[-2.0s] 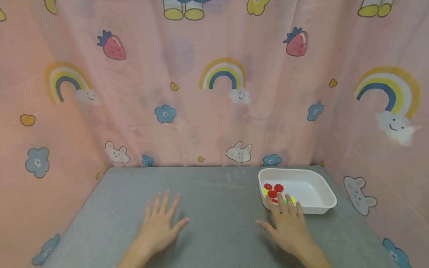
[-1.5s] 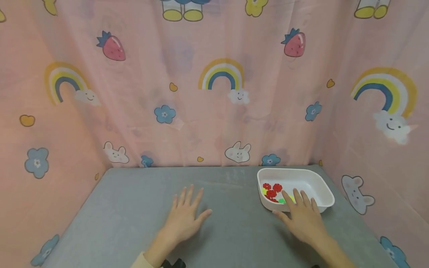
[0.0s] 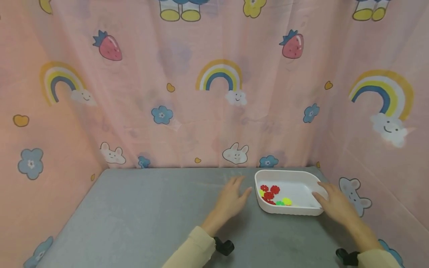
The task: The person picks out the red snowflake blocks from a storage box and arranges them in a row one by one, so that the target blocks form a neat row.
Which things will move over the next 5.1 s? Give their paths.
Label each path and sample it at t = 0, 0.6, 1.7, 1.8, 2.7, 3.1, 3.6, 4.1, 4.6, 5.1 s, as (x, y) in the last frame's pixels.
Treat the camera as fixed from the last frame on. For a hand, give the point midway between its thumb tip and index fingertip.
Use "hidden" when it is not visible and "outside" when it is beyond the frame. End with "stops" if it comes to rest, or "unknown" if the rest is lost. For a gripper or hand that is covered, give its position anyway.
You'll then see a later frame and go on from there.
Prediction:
white plastic storage box: (292, 192) (292, 192) (284, 192) (281, 192) (253, 193) (240, 194) (222, 197) (201, 200) (182, 207) (171, 210)
red snowflake block: (275, 190) (275, 190) (267, 189) (265, 190) (240, 190) (228, 191) (211, 194) (193, 197) (176, 203) (167, 206)
red snowflake block: hidden hidden hidden hidden hidden hidden (202, 212) (182, 216) (164, 223) (153, 225)
left hand: (254, 181) (264, 186) (260, 187) (257, 186) (230, 188) (216, 190) (199, 195) (177, 199) (159, 206) (149, 207)
right hand: (320, 187) (325, 190) (316, 191) (314, 191) (287, 193) (273, 193) (257, 195) (237, 199) (219, 207) (208, 210)

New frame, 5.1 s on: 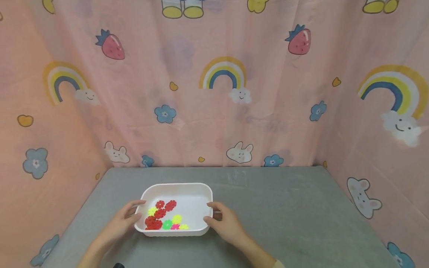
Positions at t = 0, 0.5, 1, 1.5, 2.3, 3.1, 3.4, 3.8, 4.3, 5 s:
right hand: (211, 210) (209, 212) (212, 212) (215, 205) (209, 196) (187, 198) (182, 198) (178, 200) (176, 205) (177, 209)

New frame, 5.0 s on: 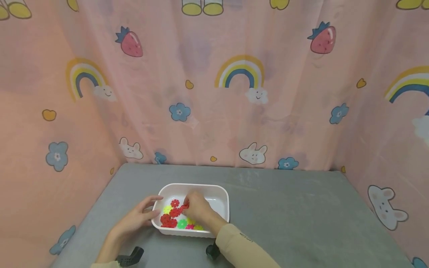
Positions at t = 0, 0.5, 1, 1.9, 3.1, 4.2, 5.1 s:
red snowflake block: (184, 208) (183, 211) (183, 206) (207, 206) (237, 188) (235, 191) (235, 191)
right hand: (189, 209) (189, 210) (190, 207) (216, 204) (245, 185) (247, 181) (225, 184)

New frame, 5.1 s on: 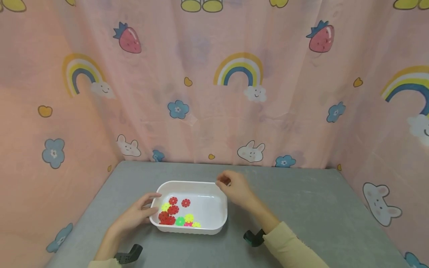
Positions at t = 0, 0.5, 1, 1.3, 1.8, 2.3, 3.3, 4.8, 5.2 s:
red snowflake block: (186, 203) (186, 203) (186, 203) (186, 203) (186, 203) (186, 207) (189, 203) (232, 187) (240, 185)
right hand: (223, 181) (206, 187) (197, 193) (193, 198) (192, 203) (193, 207) (196, 201) (238, 184) (247, 182)

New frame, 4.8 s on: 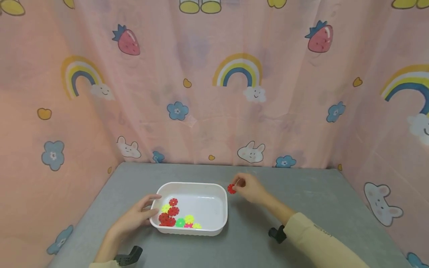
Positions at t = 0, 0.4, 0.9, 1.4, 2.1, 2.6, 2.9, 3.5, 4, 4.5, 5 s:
red snowflake block: (232, 188) (240, 186) (242, 190) (241, 191) (240, 190) (240, 188) (240, 189) hidden hidden (240, 190) (240, 190)
right hand: (238, 185) (247, 183) (249, 185) (247, 186) (246, 187) (244, 189) (245, 189) (240, 186) (228, 181) (207, 193) (189, 206)

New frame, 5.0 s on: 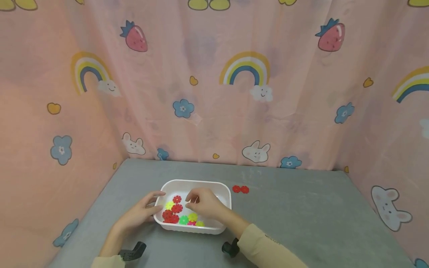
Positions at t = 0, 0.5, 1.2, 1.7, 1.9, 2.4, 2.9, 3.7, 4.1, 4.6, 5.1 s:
red snowflake block: (174, 219) (174, 219) (173, 217) (178, 214) (182, 212) (199, 202) (220, 198) (250, 187) (254, 189) stops
right hand: (193, 204) (181, 211) (180, 217) (185, 212) (189, 210) (205, 201) (227, 196) (257, 185) (261, 186) stops

